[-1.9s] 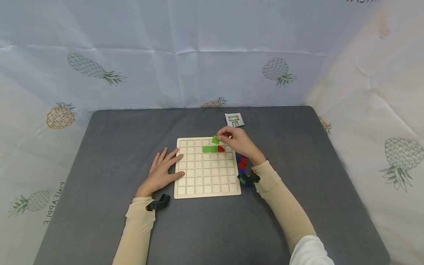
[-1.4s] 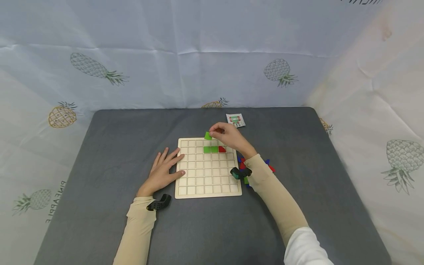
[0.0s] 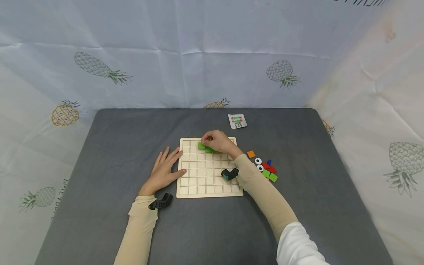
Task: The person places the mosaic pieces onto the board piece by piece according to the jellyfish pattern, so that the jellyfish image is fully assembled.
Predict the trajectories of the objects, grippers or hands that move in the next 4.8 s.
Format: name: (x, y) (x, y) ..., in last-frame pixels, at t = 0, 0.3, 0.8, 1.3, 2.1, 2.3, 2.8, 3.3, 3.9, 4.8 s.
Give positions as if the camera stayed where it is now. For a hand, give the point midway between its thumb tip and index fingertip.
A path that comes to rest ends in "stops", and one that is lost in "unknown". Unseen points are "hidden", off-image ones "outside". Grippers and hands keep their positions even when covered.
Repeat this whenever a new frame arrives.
right hand: (200, 144) (200, 145) (200, 147) (200, 147) (203, 140) (209, 139) (227, 143) (242, 146) (247, 155) (248, 157)

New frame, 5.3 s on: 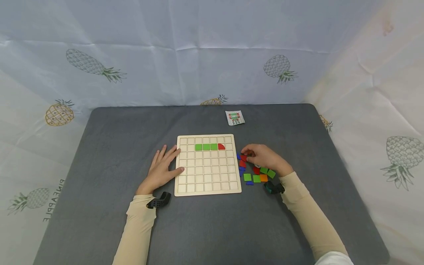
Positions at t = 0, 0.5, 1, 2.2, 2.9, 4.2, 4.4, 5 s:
red quarter-circle tile: (244, 158) (244, 158) (245, 154) (210, 140) (194, 139) (191, 146) stops
right hand: (244, 158) (243, 161) (244, 156) (212, 137) (195, 137) (190, 143) stops

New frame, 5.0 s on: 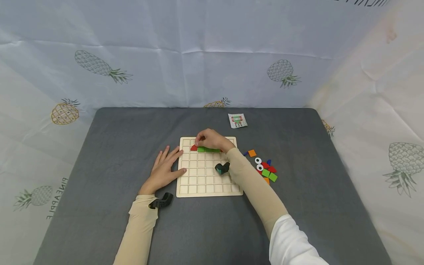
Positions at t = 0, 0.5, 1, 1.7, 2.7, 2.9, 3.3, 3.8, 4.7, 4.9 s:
right hand: (195, 146) (194, 147) (193, 146) (192, 147) (197, 136) (202, 136) (217, 137) (235, 140) (250, 147) (253, 147)

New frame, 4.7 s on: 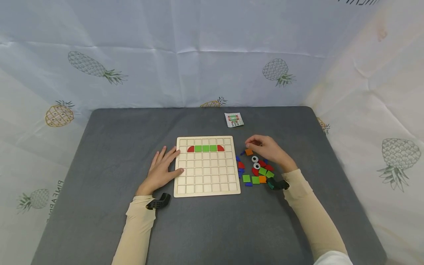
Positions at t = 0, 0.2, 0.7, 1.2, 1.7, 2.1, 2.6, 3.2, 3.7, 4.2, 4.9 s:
orange square tile: (249, 152) (249, 152) (249, 152) (249, 152) (249, 153) (249, 153) (250, 149) (242, 142) (230, 142) (224, 144) (222, 150)
right hand: (247, 146) (249, 146) (249, 149) (249, 151) (249, 152) (250, 152) (251, 150) (243, 142) (232, 140) (225, 143) (223, 149)

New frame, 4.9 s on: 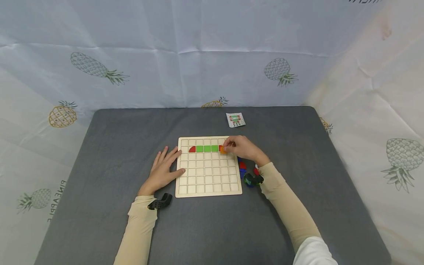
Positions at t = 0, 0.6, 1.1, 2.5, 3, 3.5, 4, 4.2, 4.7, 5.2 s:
right hand: (224, 149) (222, 153) (223, 153) (234, 149) (241, 149) (250, 152) (257, 155) (257, 157) (257, 159) (257, 161)

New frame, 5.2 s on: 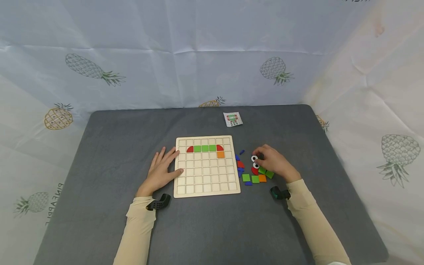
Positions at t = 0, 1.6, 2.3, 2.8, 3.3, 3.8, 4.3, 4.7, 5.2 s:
white round eye piece: (254, 158) (224, 145) (215, 149) (212, 153) stops
right hand: (255, 160) (226, 144) (215, 147) (212, 151) (212, 152) (212, 153) (214, 150) (224, 151) (244, 153)

